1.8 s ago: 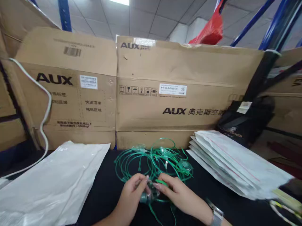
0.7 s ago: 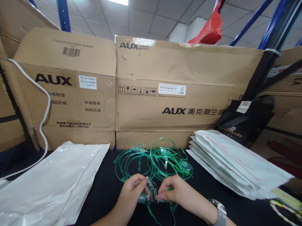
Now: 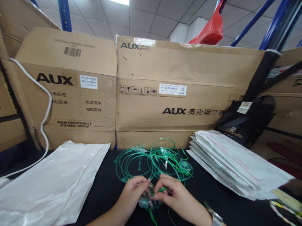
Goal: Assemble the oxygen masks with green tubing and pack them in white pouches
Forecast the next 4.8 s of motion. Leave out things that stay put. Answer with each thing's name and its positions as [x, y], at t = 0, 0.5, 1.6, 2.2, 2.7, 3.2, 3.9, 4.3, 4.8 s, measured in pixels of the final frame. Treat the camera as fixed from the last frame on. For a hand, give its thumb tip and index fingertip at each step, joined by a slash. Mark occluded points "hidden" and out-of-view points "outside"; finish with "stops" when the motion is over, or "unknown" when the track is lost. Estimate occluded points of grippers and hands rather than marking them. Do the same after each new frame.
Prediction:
clear oxygen mask with green strap: [150, 197] [150, 197] [150, 204] [149, 204] [149, 200] [150, 203] [151, 199] [153, 199] [153, 200]
left hand: [153, 179]/[151, 189] [152, 178]/[151, 188] [155, 183]/[153, 197] [155, 183]/[152, 197] [154, 180]/[151, 192] [153, 182]/[149, 196] [163, 206]/[157, 197] [163, 209]/[154, 194] [163, 206]/[151, 192]
right hand: [154, 195]/[155, 198] [156, 186]/[155, 192] [157, 194]/[155, 201] [157, 194]/[155, 202] [157, 191]/[154, 197] [158, 192]/[158, 201] [154, 189]/[154, 189] [154, 188]/[155, 191] [156, 189]/[152, 191]

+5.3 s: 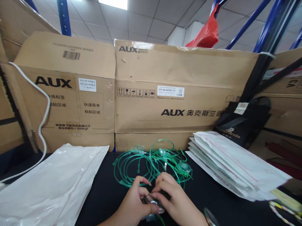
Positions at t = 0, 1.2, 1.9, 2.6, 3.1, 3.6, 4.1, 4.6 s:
clear oxygen mask with green strap: [152, 203] [156, 174] [151, 193] [151, 194] [152, 175] [172, 158] stops
coil of green tubing: [134, 169] [134, 169] [134, 169] [134, 169] [134, 169] [134, 169] [138, 175] [145, 172]
left hand: [162, 211]/[149, 186] [142, 171]/[147, 173] [151, 179]/[151, 188] [149, 179]/[145, 185] [142, 173]/[143, 171] [143, 183]/[140, 173] [150, 194]/[144, 191] [129, 140]/[125, 147]
right hand: [155, 192]/[154, 197] [167, 174]/[167, 173] [161, 192]/[162, 182] [160, 193]/[161, 186] [163, 176]/[161, 173] [178, 157]/[179, 155] [177, 158]/[178, 156] [179, 156]/[180, 153]

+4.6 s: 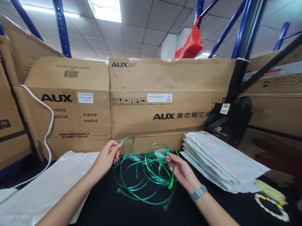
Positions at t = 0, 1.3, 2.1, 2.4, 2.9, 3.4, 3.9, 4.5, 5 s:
clear oxygen mask with green strap: [164, 157] [185, 149] [178, 150] [174, 152] [166, 153] [159, 163] [156, 173] [156, 177] [158, 180]
coil of green tubing: [134, 171] [122, 151] [139, 173] [139, 192] [135, 190] [131, 188] [126, 186] stops
left hand: [122, 144]/[119, 150] [103, 126]/[101, 137] [120, 163]/[119, 161] [122, 179]/[120, 174] unknown
right hand: [169, 156]/[171, 154] [190, 148]/[192, 145] [182, 150]/[184, 147] [179, 152]/[181, 149] [172, 154]/[172, 152] [159, 165]/[161, 158] [156, 181]/[160, 170] [156, 186]/[161, 172] [157, 185]/[159, 176]

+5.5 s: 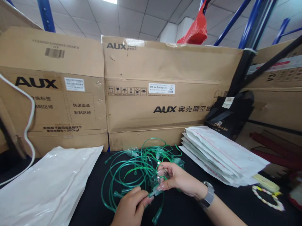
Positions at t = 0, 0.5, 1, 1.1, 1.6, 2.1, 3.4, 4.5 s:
clear oxygen mask with green strap: [159, 180] [158, 181] [161, 185] [166, 185] [165, 181] [162, 176] [161, 182] [153, 178]
coil of green tubing: [126, 186] [127, 185] [130, 186] [133, 183] [134, 182] [129, 186] [131, 182] [135, 181]
white pouch with clear front: [46, 186] [46, 186] [46, 186] [46, 186] [46, 186] [46, 186] [46, 186] [56, 186]
left hand: [148, 195]/[148, 207] [147, 196]/[147, 211] [154, 202]/[153, 209] [149, 195]/[148, 197] [113, 180]/[113, 180] [120, 160]/[124, 160] [116, 153]/[115, 162] [84, 173]/[84, 162]
right hand: [159, 191]/[162, 177] [157, 191]/[160, 178] [164, 191]/[164, 178] [170, 189]/[168, 177] [172, 183]/[172, 177] [167, 179]/[171, 174] [166, 168]/[164, 168] [154, 166]/[155, 173]

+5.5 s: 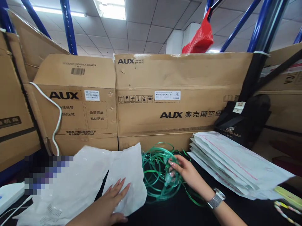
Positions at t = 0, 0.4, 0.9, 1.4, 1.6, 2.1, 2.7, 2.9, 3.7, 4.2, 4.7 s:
clear oxygen mask with green strap: [172, 172] [186, 160] [181, 162] [179, 159] [167, 171] [155, 192] [152, 197] [152, 201] [154, 199] [148, 195] [149, 196]
coil of green tubing: [159, 171] [171, 157] [167, 159] [167, 157] [153, 163] [142, 183] [141, 186] [142, 188] [137, 193] [136, 188] [133, 186]
white pouch with clear front: [124, 179] [127, 180] [134, 183] [114, 173] [113, 178] [106, 177] [108, 178] [109, 180] [116, 184] [116, 180] [119, 177]
right hand: [169, 163]/[171, 162] [185, 151]/[186, 151] [178, 158]/[181, 154] [178, 158]/[182, 155] [168, 164]/[171, 162] [157, 176]/[158, 165] [156, 180]/[164, 163] [153, 185]/[153, 169] [155, 177]/[151, 179] [150, 194]/[143, 182] [148, 194]/[144, 179]

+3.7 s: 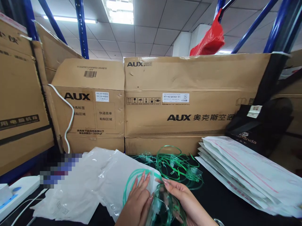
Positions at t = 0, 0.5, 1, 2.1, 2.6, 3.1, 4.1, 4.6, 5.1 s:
clear oxygen mask with green strap: [161, 204] [156, 199] [157, 200] hidden [145, 196] [145, 191] [145, 183] [144, 173] [200, 130]
coil of green tubing: [144, 196] [143, 191] [141, 189] hidden [138, 193] [138, 193] [139, 193] [141, 183] [196, 129]
white pouch with clear front: [125, 185] [124, 181] [126, 178] [129, 184] [137, 189] [145, 197] [140, 192] [144, 186] [210, 135]
left hand: [151, 199]/[154, 200] [146, 192]/[152, 191] [157, 197]/[159, 199] [160, 208]/[166, 191] [159, 197]/[161, 181] [135, 181]/[141, 180] [125, 171]/[130, 164] [124, 167]/[129, 161] [121, 163]/[122, 162]
right hand: [163, 181]/[158, 182] [159, 198]/[151, 185] [156, 198]/[151, 182] unknown

